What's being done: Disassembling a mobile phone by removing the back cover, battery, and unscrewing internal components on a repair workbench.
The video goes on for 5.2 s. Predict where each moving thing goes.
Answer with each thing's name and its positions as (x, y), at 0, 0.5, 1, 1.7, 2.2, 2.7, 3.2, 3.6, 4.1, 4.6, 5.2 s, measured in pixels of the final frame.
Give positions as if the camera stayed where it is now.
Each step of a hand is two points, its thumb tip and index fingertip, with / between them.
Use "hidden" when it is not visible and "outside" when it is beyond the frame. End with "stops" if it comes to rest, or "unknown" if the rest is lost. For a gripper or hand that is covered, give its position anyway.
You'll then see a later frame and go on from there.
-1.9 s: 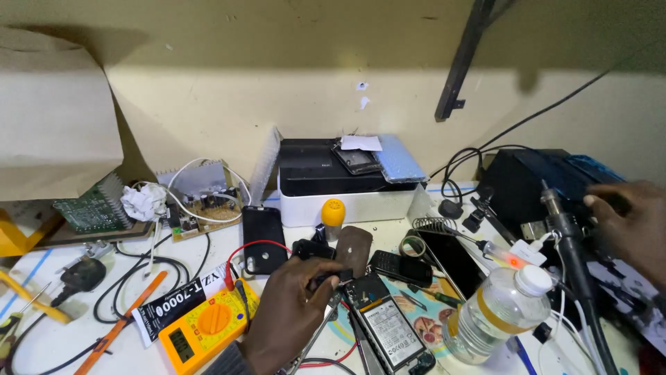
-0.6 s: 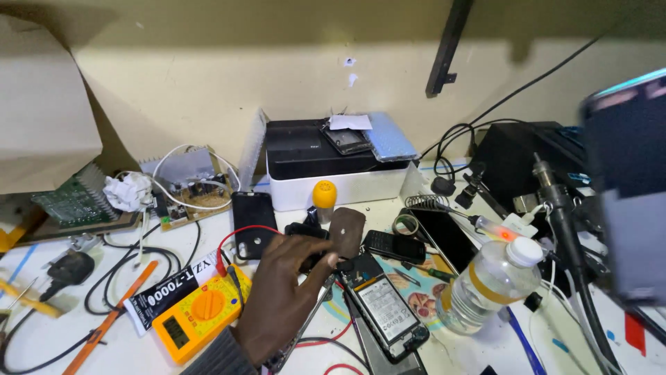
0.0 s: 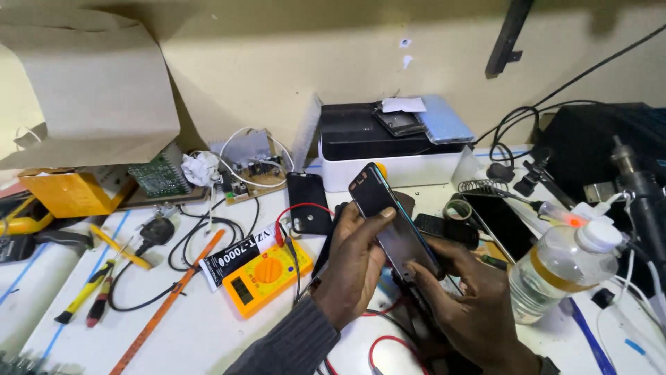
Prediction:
black smartphone body: (393, 224) (400, 236) (389, 230) (375, 223) (378, 224) (376, 223) (377, 226) (384, 225) (379, 225) (379, 224) (386, 227)
phone back cover, black inside with teal rim: (401, 219) (404, 232) (393, 228) (383, 217) (386, 219) (384, 217) (391, 219) (397, 218) (384, 218) (383, 217) (390, 219)
left hand: (391, 212)/(381, 193) (419, 235)/(400, 195) (396, 216)/(397, 194) (399, 217)/(367, 185) (405, 220)/(372, 192) (399, 216)/(369, 182) (409, 218)/(370, 193) (419, 234)/(382, 192) (393, 217)/(378, 184) (391, 213)/(338, 183) (396, 212)/(365, 186)
right hand: (411, 270)/(422, 239) (409, 271)/(412, 248) (434, 271)/(414, 242) (420, 274)/(409, 245) (423, 280)/(412, 245) (427, 281)/(424, 268) (434, 295)/(443, 281) (436, 288)/(454, 280) (420, 276)/(417, 238) (416, 279)/(418, 240) (429, 279)/(431, 242)

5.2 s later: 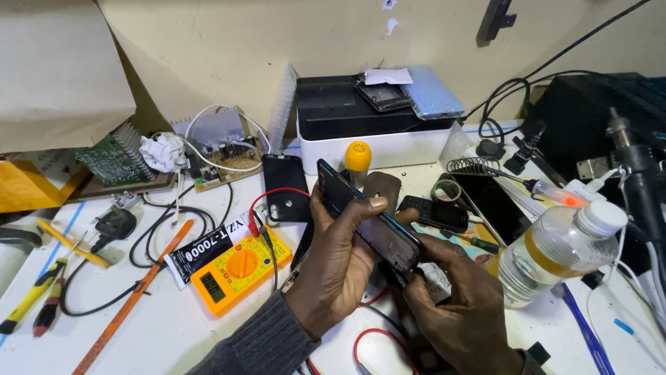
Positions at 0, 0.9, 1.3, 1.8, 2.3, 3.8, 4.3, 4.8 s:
black smartphone body: (368, 219) (405, 245) (411, 253) (417, 256) (369, 243) (377, 233) stops
phone back cover, black inside with teal rim: (374, 210) hidden hidden hidden (430, 261) (428, 285) stops
clear plastic bottle with yellow band: (552, 253) (552, 253) (552, 253) (552, 253) (552, 253) (629, 251) outside outside
left hand: (380, 203)/(345, 173) (441, 278)/(385, 159) (446, 282)/(390, 159) (440, 293)/(398, 169) (378, 236)/(383, 236) (373, 211)/(402, 204) (376, 211)/(412, 210) (374, 208)/(403, 200)
right hand: (417, 275)/(419, 235) (447, 235)/(431, 203) (442, 235)/(440, 208) (447, 245)/(449, 199) (448, 226)/(437, 203) (579, 249)/(656, 232) (625, 272)/outside outside

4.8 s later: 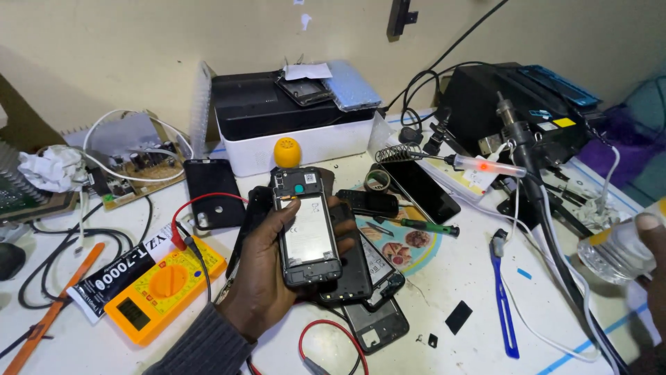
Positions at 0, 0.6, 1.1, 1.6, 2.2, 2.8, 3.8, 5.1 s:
black smartphone body: (306, 227) (303, 227) (300, 210) (326, 190) (341, 207) (367, 221) (335, 194) (309, 174)
clear plastic bottle with yellow band: (626, 248) (577, 219) stops
green precision screwdriver: (423, 225) (423, 225) (431, 225) (431, 213) (439, 218) (472, 206) (391, 258) (376, 193)
left hand: (296, 203)/(326, 191) (269, 207)/(322, 190) (271, 195)/(317, 182) (296, 174)/(344, 167) (314, 184)/(372, 193) (345, 190)/(395, 213) (304, 171)/(362, 176) (293, 166)/(325, 154)
right hand: (638, 217)/(659, 211) (486, 239)/(485, 225) (442, 238)/(451, 227) (429, 214)/(429, 205) (440, 216)/(435, 210) (481, 200)/(484, 203) (391, 254)/(392, 241) (364, 217)/(362, 196)

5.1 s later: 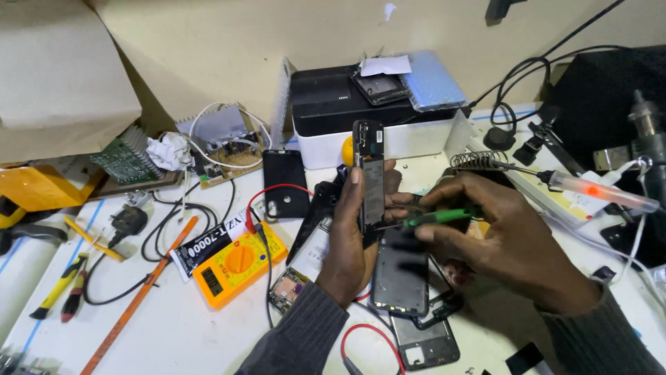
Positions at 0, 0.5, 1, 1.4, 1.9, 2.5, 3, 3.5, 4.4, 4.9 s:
black smartphone body: (369, 182) (373, 176) (365, 176) (356, 177) (357, 187) (398, 200) (341, 165) (386, 211) (371, 202) (373, 204)
phone back cover, black inside with teal rim: (402, 269) (402, 269) (402, 269) (402, 269) (402, 269) (402, 269) (424, 249) (514, 322) (518, 335) (518, 335)
green precision screwdriver: (435, 217) (443, 213) (440, 223) (464, 213) (472, 213) (495, 204) (487, 203) (571, 296) (433, 257) (413, 275)
left hand: (354, 174)/(390, 162) (356, 167)/(395, 161) (344, 162)/(397, 170) (333, 162)/(381, 160) (399, 219)/(385, 178) (384, 242)/(400, 191) (373, 204)/(363, 175) (347, 181)/(421, 186) (339, 179)/(398, 176) (341, 181)/(400, 177)
right hand: (421, 235)/(423, 211) (446, 224)/(440, 210) (434, 225)/(436, 214) (460, 221)/(461, 209) (468, 215)/(472, 205) (443, 225)/(484, 239) (449, 222)/(462, 226) (534, 288)/(575, 309) (436, 280)/(446, 251) (422, 295)/(408, 261)

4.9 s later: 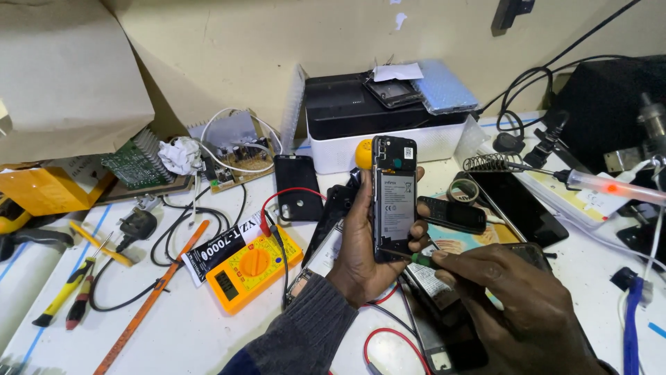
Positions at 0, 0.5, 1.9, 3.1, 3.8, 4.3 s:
black smartphone body: (395, 198) (396, 192) (416, 187) (469, 213) (503, 255) (468, 214)
green precision screwdriver: (442, 267) (460, 265) (503, 242) (601, 273) outside (543, 353)
left hand: (364, 175)/(422, 172) (370, 174)/(413, 165) (399, 160)/(438, 167) (444, 170)/(514, 210) (493, 199)/(558, 258) (435, 169)/(524, 197)
right hand: (451, 288)/(437, 252) (446, 286)/(459, 244) (495, 259)/(503, 235) (597, 270)/(603, 269) outside outside/(543, 334)

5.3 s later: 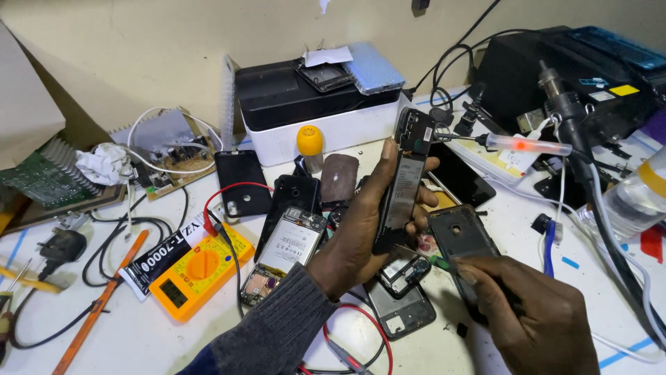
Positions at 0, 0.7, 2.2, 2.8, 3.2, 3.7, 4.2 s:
black smartphone body: (404, 181) (396, 181) (455, 222) (439, 222) (420, 203) (419, 202) (416, 195)
green precision screwdriver: (454, 268) (464, 256) (590, 295) (560, 333) (502, 326) (506, 325) (487, 288)
left hand: (385, 145)/(441, 161) (375, 145)/(426, 154) (430, 172)/(502, 206) (412, 176)/(485, 204) (386, 157)/(465, 179) (383, 157)/(466, 177) (390, 155)/(455, 169)
right hand: (476, 273)/(462, 262) (481, 258)/(473, 247) (593, 290)/(588, 292) (596, 374)/(558, 314) (516, 344)/(508, 313) (522, 344)/(510, 310) (516, 321)/(473, 298)

